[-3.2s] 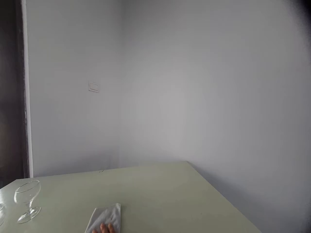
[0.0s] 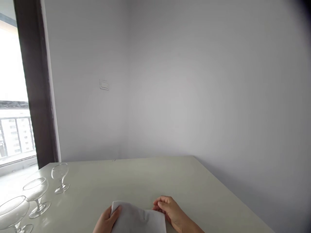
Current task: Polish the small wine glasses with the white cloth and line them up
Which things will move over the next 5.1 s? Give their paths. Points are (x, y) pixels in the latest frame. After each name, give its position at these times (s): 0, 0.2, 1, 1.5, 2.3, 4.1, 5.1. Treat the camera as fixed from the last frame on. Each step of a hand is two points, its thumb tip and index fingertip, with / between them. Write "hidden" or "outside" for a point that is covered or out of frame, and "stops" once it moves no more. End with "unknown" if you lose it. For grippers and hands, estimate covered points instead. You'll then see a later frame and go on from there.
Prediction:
white cloth: (138, 219) (137, 222) (137, 223) (139, 223) (138, 231) hidden hidden
small wine glass: (60, 177) (60, 177) (60, 177) (60, 177) (60, 177) (60, 177) (79, 172)
left hand: (121, 203)/(123, 210) (115, 204)/(115, 204) (121, 223)/(125, 229) (113, 220)/(118, 219) outside/(133, 217) (109, 208)/(110, 199) (86, 170)/(83, 171)
right hand: (157, 199)/(155, 204) (165, 216)/(161, 211) (161, 211)/(158, 215) (163, 203)/(162, 209) (157, 232)/(151, 225) unknown

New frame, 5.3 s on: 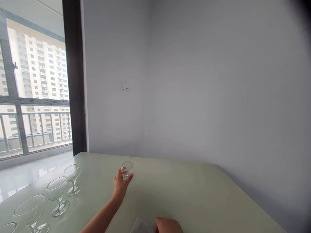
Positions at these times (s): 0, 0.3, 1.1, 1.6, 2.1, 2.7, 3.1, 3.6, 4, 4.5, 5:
white cloth: (143, 227) (156, 211) (154, 197) (158, 201) (164, 197) (168, 201) (165, 197) (174, 192) (161, 179) (168, 194) (159, 180)
small wine glass: (126, 171) (139, 179) (140, 190) (149, 190) (154, 191) (160, 193) (156, 186) (158, 197) (151, 198) (163, 195) (157, 197)
left hand: (131, 173)/(126, 170) (144, 182)/(139, 177) (142, 192)/(143, 181) (146, 193)/(155, 183) unknown
right hand: outside (162, 212)/(162, 208) (152, 205)/(145, 187) (155, 201)/(153, 194) (164, 206)/(162, 200) (165, 199)/(164, 198) (163, 202)/(158, 194) (182, 197)/(167, 196) (165, 201)/(156, 193) (171, 175)/(168, 185) (157, 200)/(153, 183)

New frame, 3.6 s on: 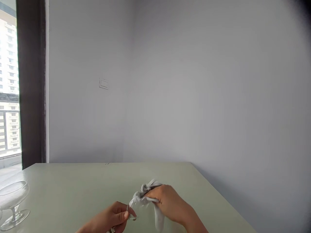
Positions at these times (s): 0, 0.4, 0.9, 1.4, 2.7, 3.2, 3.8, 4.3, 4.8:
white cloth: (150, 197) (138, 185) (144, 201) (136, 187) (128, 196) hidden hidden hidden hidden
small wine glass: (131, 207) (124, 209) (139, 203) (130, 207) (117, 188) (122, 189) (131, 188) (161, 177) (172, 173)
left hand: (130, 208)/(135, 218) (135, 207)/(132, 220) (137, 213)/(135, 213) (128, 195)/(133, 194) (123, 189)/(130, 188) (130, 191)/(129, 200) (129, 199)/(131, 198) (131, 208)/(133, 202) (128, 211)/(133, 210)
right hand: (158, 201)/(143, 203) (140, 209)/(131, 202) (148, 179)/(145, 190) (132, 210)/(129, 191) (126, 210)/(123, 201) unknown

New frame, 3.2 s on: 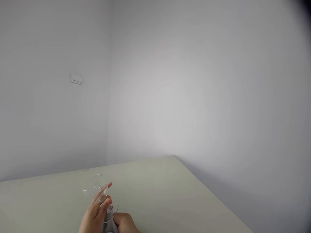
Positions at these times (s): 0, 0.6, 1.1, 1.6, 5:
small wine glass: (101, 197) (112, 194) (146, 175) (157, 169) (152, 171)
left hand: (110, 197)/(110, 207) (110, 205)/(113, 204) (114, 214)/(116, 207) (111, 218)/(116, 215) (115, 220)/(115, 211)

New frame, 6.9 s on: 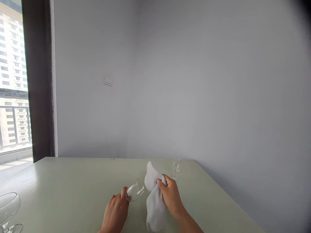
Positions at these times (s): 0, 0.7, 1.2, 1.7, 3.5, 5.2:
white cloth: (155, 196) (147, 208) (147, 209) (155, 207) (146, 197) (109, 208)
small wine glass: (133, 192) (135, 194) (139, 196) (144, 194) (138, 184) (148, 192)
left hand: (126, 195)/(128, 198) (125, 197)/(131, 195) (126, 194)/(137, 187) (139, 201)/(140, 196) (138, 191)/(139, 193) (149, 202)/(150, 200)
right hand: (158, 181)/(157, 187) (142, 206)/(136, 203) (142, 202)/(142, 200) (150, 201)/(151, 201) (138, 205)/(136, 191) (145, 219)/(142, 213)

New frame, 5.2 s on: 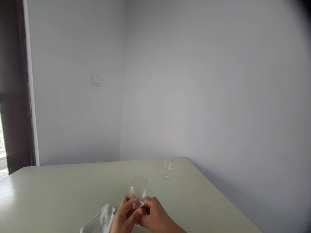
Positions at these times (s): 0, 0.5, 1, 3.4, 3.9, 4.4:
white cloth: (100, 221) (100, 221) (100, 221) (128, 194) (145, 199) (128, 204)
small wine glass: (138, 196) (183, 174) (179, 169) stops
small wine glass: hidden hidden hidden (129, 207) (135, 203) (134, 187)
left hand: (139, 206)/(141, 203) (127, 208)/(130, 204) (126, 211)/(131, 206) (126, 214)/(128, 215) (129, 207)/(133, 203) (123, 200)/(128, 195)
right hand: (135, 225)/(132, 219) (178, 180)/(179, 184) (176, 173)/(177, 175) (131, 206)/(128, 209) (144, 186)/(141, 198) (142, 194)/(142, 198)

